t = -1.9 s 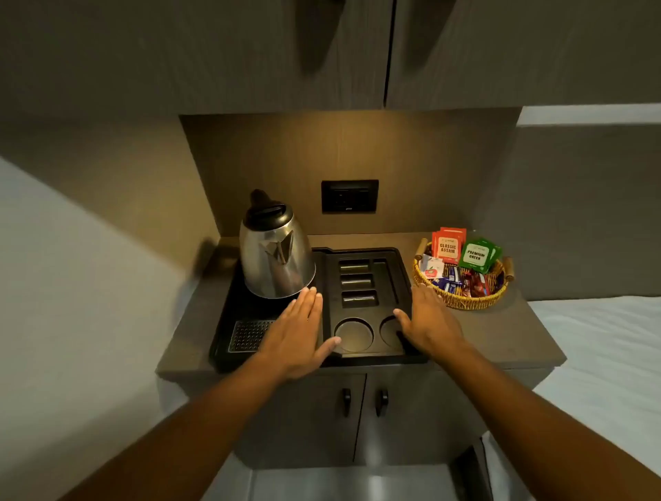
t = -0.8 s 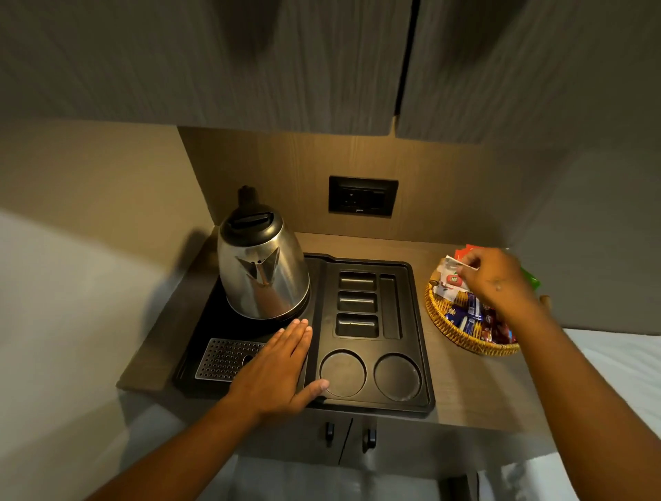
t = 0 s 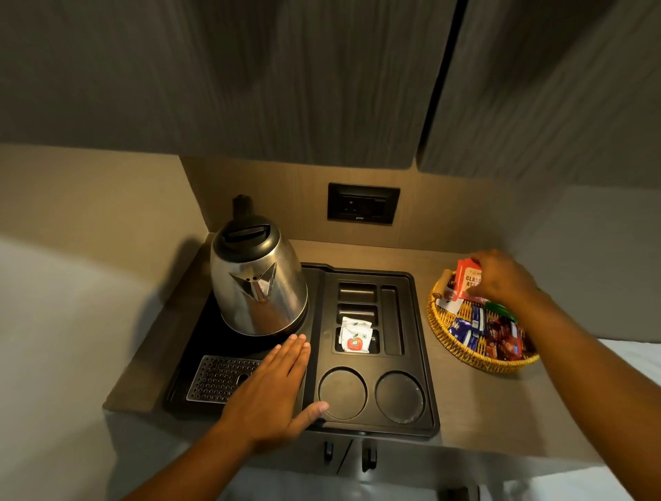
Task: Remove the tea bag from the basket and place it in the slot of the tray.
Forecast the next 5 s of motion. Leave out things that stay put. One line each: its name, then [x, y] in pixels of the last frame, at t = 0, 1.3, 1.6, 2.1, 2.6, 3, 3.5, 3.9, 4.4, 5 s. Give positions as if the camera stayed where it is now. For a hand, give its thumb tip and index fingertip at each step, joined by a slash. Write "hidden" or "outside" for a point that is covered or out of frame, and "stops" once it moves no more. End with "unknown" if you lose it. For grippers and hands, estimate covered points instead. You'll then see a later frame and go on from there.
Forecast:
red Classic Assam tea bags: [469, 279] [348, 282] [353, 276] stops
green Premium Green tea bags: [500, 309] [500, 309] [500, 309] [509, 297] [513, 271] [359, 300] [353, 303] stops
right hand: [466, 296]/[474, 264] [356, 277]/[352, 266] [416, 269]/[420, 245] [502, 311]/[527, 292] [515, 266]/[522, 264] [365, 294]/[363, 289] [371, 298]/[373, 282] [369, 307]/[375, 291] [429, 303]/[429, 285] [462, 319]/[469, 314]

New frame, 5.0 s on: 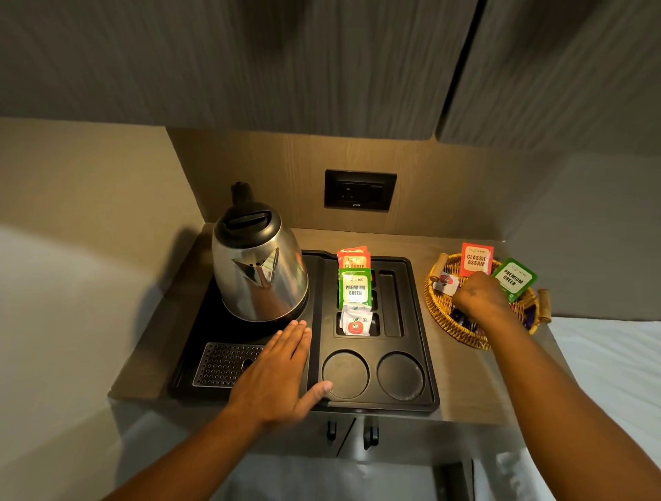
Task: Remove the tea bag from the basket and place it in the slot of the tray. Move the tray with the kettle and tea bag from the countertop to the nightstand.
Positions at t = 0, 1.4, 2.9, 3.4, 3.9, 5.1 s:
white sachets with red logo: [356, 320] [356, 320] [360, 312] outside hidden hidden
red Classic Assam tea bags: [354, 258] [354, 258] [359, 248] outside hidden hidden
green Premium Green tea bags: [355, 287] [355, 287] [361, 277] outside hidden hidden
blue stick sachet: hidden [389, 286] [398, 276] outside hidden hidden
red coffee stick sachet: hidden [405, 290] [403, 311] outside hidden hidden
black plastic tray: [310, 329] [310, 329] [307, 324] outside hidden hidden
steel electric kettle: [259, 264] [259, 264] [255, 235] outside hidden hidden
left hand: [330, 380]/[310, 324] [331, 381]/[310, 323] [187, 274]/[183, 300] [511, 443]/[485, 465] unknown
right hand: [459, 301]/[466, 296] [402, 301]/[403, 301] [432, 303]/[433, 325] outside unknown

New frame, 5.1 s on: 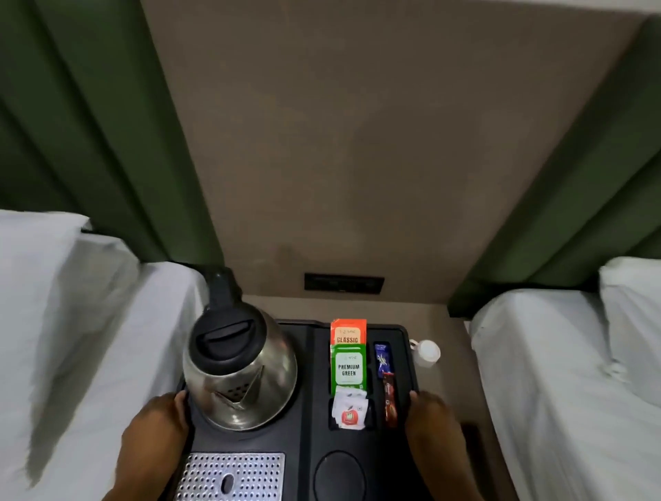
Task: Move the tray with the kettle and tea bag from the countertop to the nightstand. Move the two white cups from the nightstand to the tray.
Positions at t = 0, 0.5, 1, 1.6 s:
white sachets with red logo: [350, 409] [333, 362] [335, 350] [335, 350]
red Classic Assam tea bags: [348, 333] [334, 321] [337, 313] [337, 313]
green Premium Green tea bags: [349, 368] [333, 340] [335, 330] [335, 330]
blue stick sachet: [383, 359] [353, 336] [355, 327] [355, 327]
red coffee stick sachet: [389, 401] [354, 357] [356, 345] [356, 345]
black plastic tray: [302, 418] [303, 367] [307, 352] [307, 352]
steel electric kettle: [239, 362] [273, 327] [275, 320] [275, 320]
white cup: [404, 369] [404, 369] [404, 369] [350, 385]
white cup: [427, 353] [427, 353] [427, 353] [379, 371]
left hand: [180, 407]/[183, 425] [232, 356]/[231, 365] [357, 402]/[339, 381] [363, 401]/[345, 366]
right hand: [414, 389]/[412, 407] [372, 357]/[373, 369] [424, 365]/[430, 336] [368, 385]/[381, 358]

